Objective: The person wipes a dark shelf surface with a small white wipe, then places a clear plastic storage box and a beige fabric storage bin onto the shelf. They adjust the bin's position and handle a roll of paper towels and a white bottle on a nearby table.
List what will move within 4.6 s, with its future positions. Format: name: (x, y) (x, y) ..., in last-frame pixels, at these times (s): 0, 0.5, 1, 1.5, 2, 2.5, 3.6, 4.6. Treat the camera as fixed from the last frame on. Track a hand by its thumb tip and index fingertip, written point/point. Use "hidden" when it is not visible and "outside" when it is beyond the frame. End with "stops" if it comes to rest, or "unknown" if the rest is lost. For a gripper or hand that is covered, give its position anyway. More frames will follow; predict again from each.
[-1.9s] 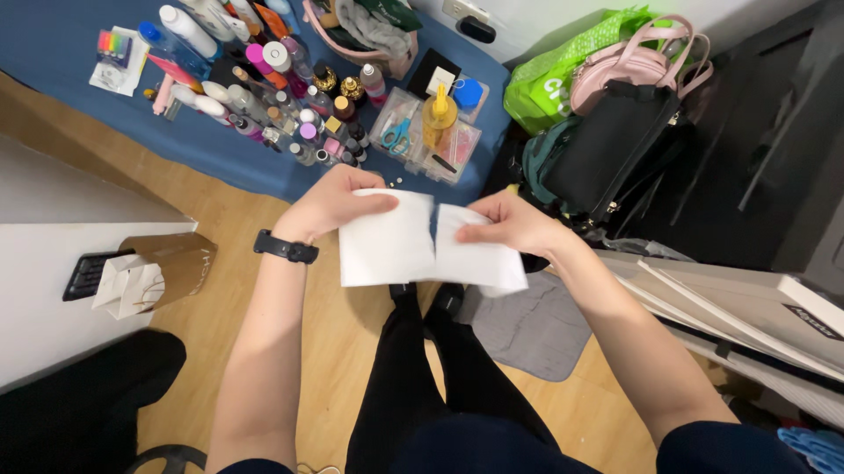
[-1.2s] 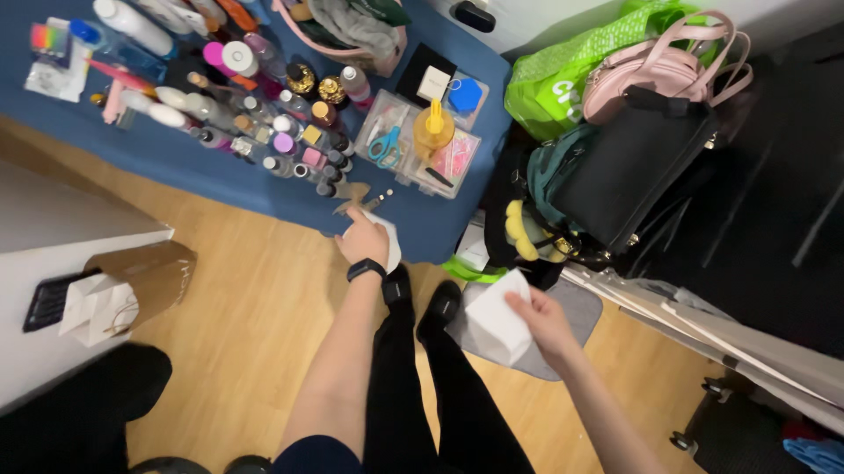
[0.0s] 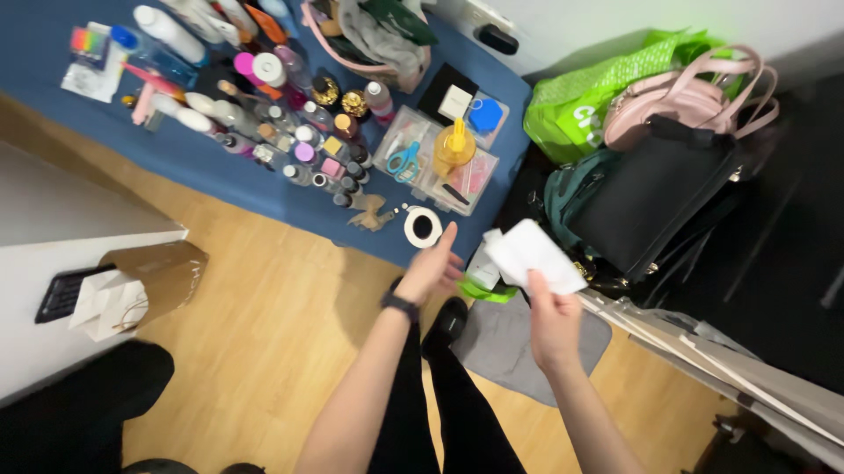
white tissue sheet: (534, 258) (434, 328) (458, 319) (359, 317) (188, 294) (174, 200) (193, 108) (249, 113)
white baby powder bottle with blue cap: hidden hidden hidden hidden (133, 14) (133, 14) (133, 14) outside
left hand: (454, 227)/(458, 265) (452, 285)/(462, 278) (427, 302)/(447, 288) (313, 286)/(356, 277) (148, 275)/(201, 268) (142, 202)/(184, 192) (183, 107)/(200, 108) outside
right hand: (531, 281)/(526, 267) (428, 402)/(414, 392) (474, 328)/(467, 317) (354, 324)/(356, 304) (198, 345)/(204, 306) (272, 241)/(281, 226) (231, 97)/(215, 80) (279, 100)/(287, 84)

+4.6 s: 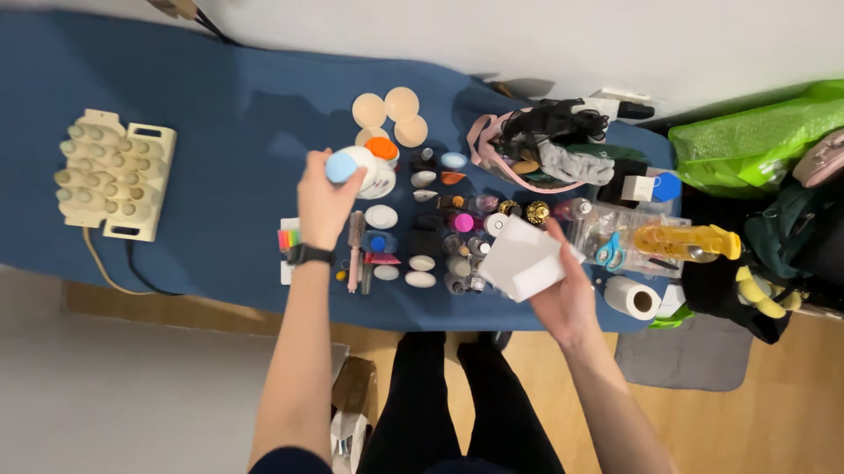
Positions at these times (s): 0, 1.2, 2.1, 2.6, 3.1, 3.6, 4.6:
white tissue sheet: (522, 258) (825, 333) (792, 297) (792, 283) (827, 250) (767, 257) (808, 264)
white baby powder bottle with blue cap: (361, 172) (784, 288) (742, 326) (749, 316) (686, 318) (744, 303) (746, 287)
left hand: (363, 168)/(336, 158) (786, 244)/(736, 235) (788, 312)/(729, 194) (743, 351)/(708, 241) (692, 339)/(695, 242) (680, 323)/(719, 246) (720, 334)/(699, 202)
right hand: (567, 244)/(548, 219) (689, 325)/(754, 290) outside/(801, 230) (840, 256)/(834, 204) (723, 296)/(759, 249) outside/(779, 251) (811, 250)/outside

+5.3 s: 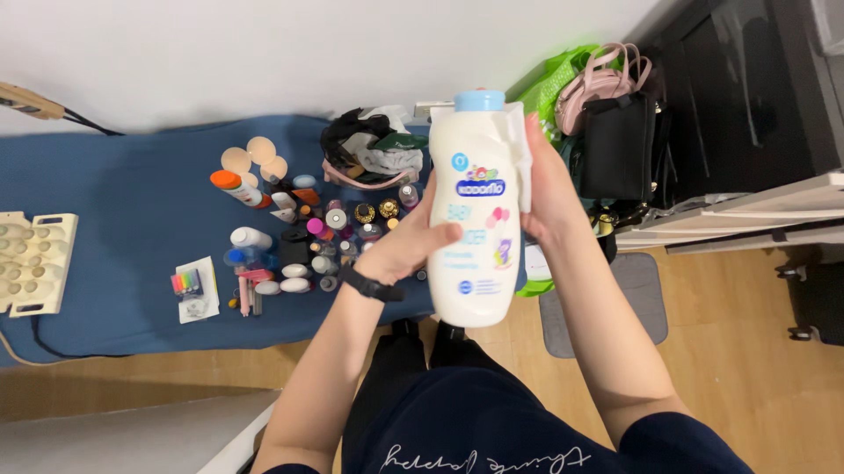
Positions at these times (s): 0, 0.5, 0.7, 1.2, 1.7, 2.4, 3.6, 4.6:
white tissue sheet: (520, 155) (487, 159) (492, 184) (534, 134) (456, 153) (462, 161) (483, 135) (466, 131)
white baby powder bottle with blue cap: (475, 211) (468, 177) (470, 180) (482, 202) (456, 162) (438, 133) (451, 181) (450, 206)
left hand: (461, 232)/(464, 167) (432, 177)/(436, 165) (429, 174)/(421, 154) (445, 177)/(480, 179) (409, 127)/(434, 102) (449, 124)/(411, 94) (421, 146)/(416, 118) (491, 216)/(453, 155)
right hand: (531, 110)/(485, 95) (493, 142)/(508, 98) (504, 156)/(482, 124) (551, 111)/(476, 111) (459, 161)/(497, 105) (464, 166)/(487, 114) (499, 116)/(450, 112) (457, 115)/(437, 119)

